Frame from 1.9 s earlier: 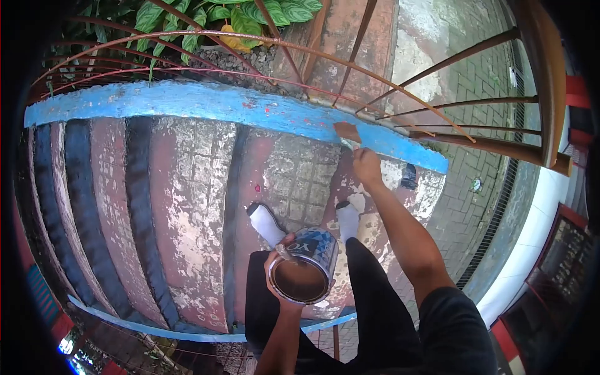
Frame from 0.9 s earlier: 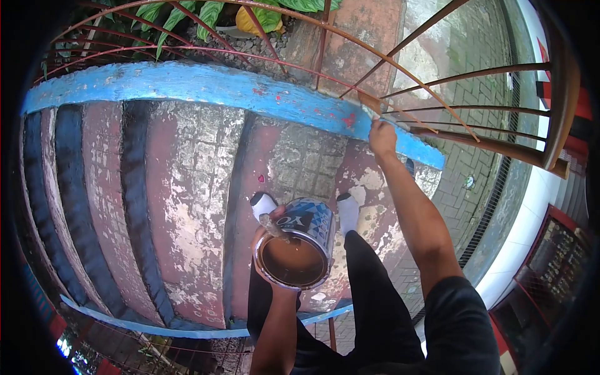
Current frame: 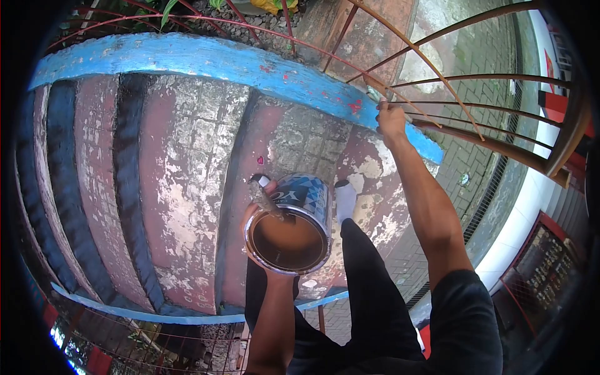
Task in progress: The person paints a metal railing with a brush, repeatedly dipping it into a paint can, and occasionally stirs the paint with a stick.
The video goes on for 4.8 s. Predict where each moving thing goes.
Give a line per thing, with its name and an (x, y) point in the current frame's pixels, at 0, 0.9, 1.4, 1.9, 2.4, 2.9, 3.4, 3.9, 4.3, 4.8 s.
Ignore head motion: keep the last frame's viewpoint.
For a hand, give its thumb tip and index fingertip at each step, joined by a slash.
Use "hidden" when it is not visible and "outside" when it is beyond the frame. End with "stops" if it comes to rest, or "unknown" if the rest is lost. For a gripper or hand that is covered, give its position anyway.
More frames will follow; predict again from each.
paintbrush with pale green handle: (377, 96) (373, 94) (370, 98) (376, 89) (360, 97) (363, 91) (334, 111) (357, 82) (347, 89) (343, 76)
blue paint can with stirring stick: (291, 227) (275, 227) (269, 226) (265, 224) (219, 232) (202, 239) (198, 241) (190, 233) (197, 232) (205, 232)
left hand: (310, 237)/(260, 199) (307, 236)/(239, 198) (297, 230)/(228, 196) (292, 226)/(221, 199) (261, 228)/(212, 224) (234, 231)/(194, 231) (225, 234)/(190, 235) (224, 239)/(179, 236) (221, 230)/(182, 232) (239, 226)/(203, 222)
right hand: (377, 101)/(373, 113) (379, 97)/(370, 107) (373, 105)/(365, 114) (380, 98)/(370, 107) (362, 103)/(355, 113) (371, 97)/(364, 106) (340, 114)/(339, 125) (365, 93)/(360, 102) (348, 96)/(344, 107) (352, 81)/(349, 91)

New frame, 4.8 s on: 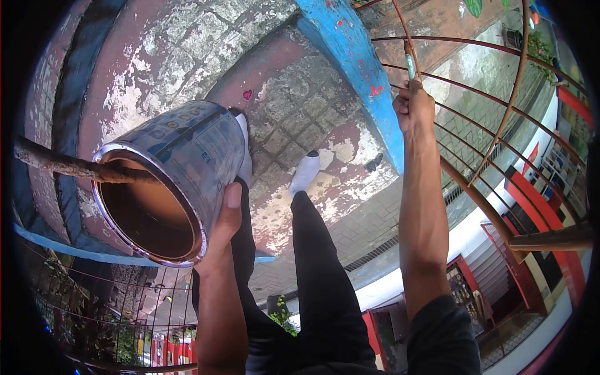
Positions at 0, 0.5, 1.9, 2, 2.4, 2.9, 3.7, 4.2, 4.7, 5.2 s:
paintbrush with pale green handle: (411, 66) (410, 70) (383, 65) (403, 57) (412, 61) (396, 65) (424, 69) (423, 72) (401, 115) (438, 149)
blue paint can with stirring stick: (169, 183) (172, 183) (188, 182) (187, 183) (191, 180) (202, 183) (204, 184) (213, 179) (220, 182) (284, 189)
left hand: (228, 189)/(169, 164) (240, 191)/(185, 158) (261, 195)/(203, 156) (262, 194)/(203, 156) (263, 189)/(203, 157) (272, 193)/(191, 157) (275, 197)/(197, 157) (271, 193)/(192, 161) (285, 197)/(191, 158) (329, 212)/(224, 127)
right hand: (417, 77)/(406, 82) (410, 80)/(396, 87) (383, 72)/(369, 80) (404, 68)/(390, 73) (414, 74)/(396, 79) (398, 72)/(385, 81) (427, 81)/(414, 86) (423, 80)/(409, 88) (397, 127)/(392, 135) (434, 183)/(434, 180)

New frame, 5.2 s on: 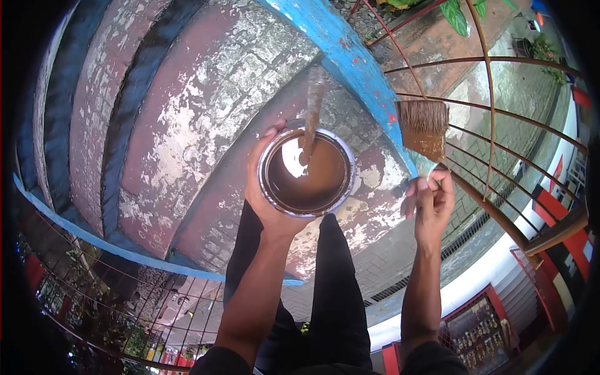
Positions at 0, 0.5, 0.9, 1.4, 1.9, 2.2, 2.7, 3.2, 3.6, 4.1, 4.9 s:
paintbrush with pale green handle: (425, 152) (431, 234) (397, 247) (398, 248) (428, 250) (439, 229) (440, 221) (435, 160) (430, 126) (415, 112) (420, 118)
blue paint can with stirring stick: (306, 172) (352, 191) (353, 203) (355, 208) (360, 206) (371, 207) (383, 200) (368, 173) (365, 175) (351, 173) (348, 181)
left hand: (336, 190)/(271, 133) (369, 203)/(332, 146) (368, 215)/(328, 161) (371, 224)/(333, 165) (375, 229)/(345, 165) (383, 232)/(361, 162) (393, 218)/(382, 155) (387, 194)/(358, 128) (382, 194)/(350, 129) (366, 186)/(341, 136) (364, 201)/(340, 147)
right hand: (424, 179)/(425, 177) (443, 273)/(455, 254) (419, 284)/(425, 268) (418, 284)/(424, 264) (430, 289)/(439, 275) (426, 268)/(436, 247) (428, 253)/(432, 235) (424, 179)/(426, 180) (418, 134)/(419, 139) (403, 125)/(405, 131) (410, 125)/(411, 132)

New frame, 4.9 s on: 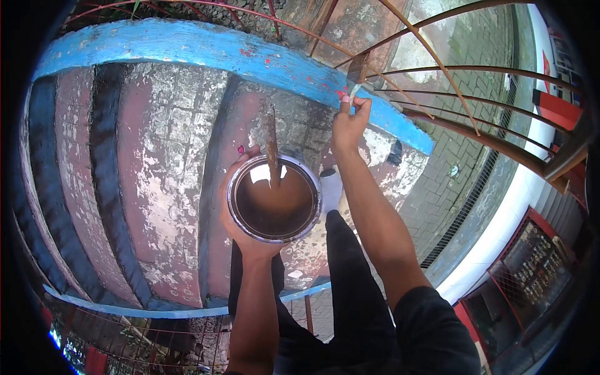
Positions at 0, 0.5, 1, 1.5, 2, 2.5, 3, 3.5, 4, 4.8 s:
paintbrush with pale green handle: (354, 82) (377, 81) (355, 86) (374, 109) (381, 86) (352, 75) (371, 83) (340, 74) (371, 80) (353, 68)
blue paint can with stirring stick: (274, 198) (279, 194) (286, 192) (288, 191) (291, 191) (279, 192) (281, 179) (284, 185) (271, 204) (252, 216)
left hand: (302, 210)/(250, 169) (306, 205)/(256, 160) (317, 208)/(262, 158) (328, 214)/(264, 153) (332, 212)/(270, 155) (318, 215)/(254, 157) (320, 207)/(251, 149) (327, 209)/(258, 152) (309, 222)/(240, 167) (284, 227)/(219, 179)
right hand: (346, 95)/(352, 102) (374, 96)/(372, 101) (358, 102)/(358, 107) (381, 126)/(373, 132) (388, 103)/(369, 115) (351, 92)/(335, 100) (376, 99)/(363, 106) (347, 92)/(335, 96) (378, 98)/(364, 102) (357, 87)/(337, 94)

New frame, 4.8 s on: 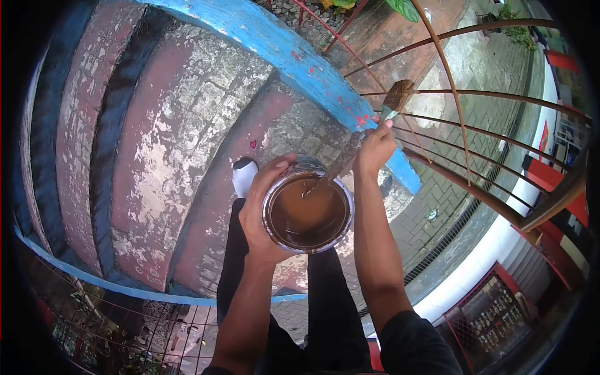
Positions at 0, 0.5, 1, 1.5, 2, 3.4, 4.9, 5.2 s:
paintbrush with pale green handle: (393, 105) (418, 129) (389, 105) (429, 139) (401, 114) (420, 114) (419, 113) (403, 101)
blue paint can with stirring stick: (307, 206) (306, 202) (305, 201) (294, 196) (305, 196) hidden (311, 199) (307, 198)
left hand: (329, 222)/(286, 164) (325, 216)/(283, 159) (324, 217)/(283, 157) (316, 213)/(271, 154) (324, 209)/(283, 153) unknown
right hand: (392, 121)/(371, 122) (418, 142)/(400, 141) (392, 121)/(372, 123) (428, 151)/(412, 156) (402, 128)/(383, 133) (422, 131)/(402, 134) (419, 130)/(396, 132) (404, 119)/(382, 125)

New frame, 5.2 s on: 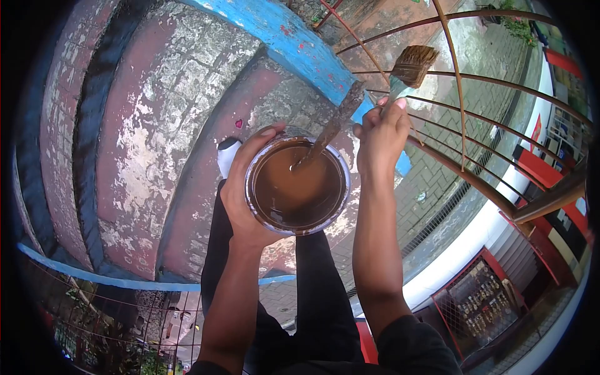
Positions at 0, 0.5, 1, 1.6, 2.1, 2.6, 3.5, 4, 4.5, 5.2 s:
paintbrush with pale green handle: (403, 80) (396, 54) (410, 56) (408, 54) (410, 61) (398, 55) (401, 66) (391, 60) (381, 61) (383, 65)
blue paint can with stirring stick: (297, 184) (286, 183) (286, 183) (293, 183) (291, 181) (286, 180) (285, 173) (283, 173) (279, 172) (290, 177)
left hand: (322, 201)/(272, 131) (314, 199)/(259, 129) (313, 201)/(257, 128) (317, 196)/(267, 130) (314, 199)/(260, 128) (312, 203)/(256, 129) (313, 193)/(253, 126) (309, 192)/(249, 128) (306, 191)/(244, 125) (313, 194)/(253, 129)
right hand: (403, 99)/(379, 104) (392, 67)/(366, 79) (418, 78)/(389, 83) (409, 72)/(378, 82) (407, 78)/(379, 91) (397, 73)/(371, 88) (399, 82)/(376, 91) (394, 80)/(372, 93) (384, 76)/(362, 86) (384, 80)/(364, 90)

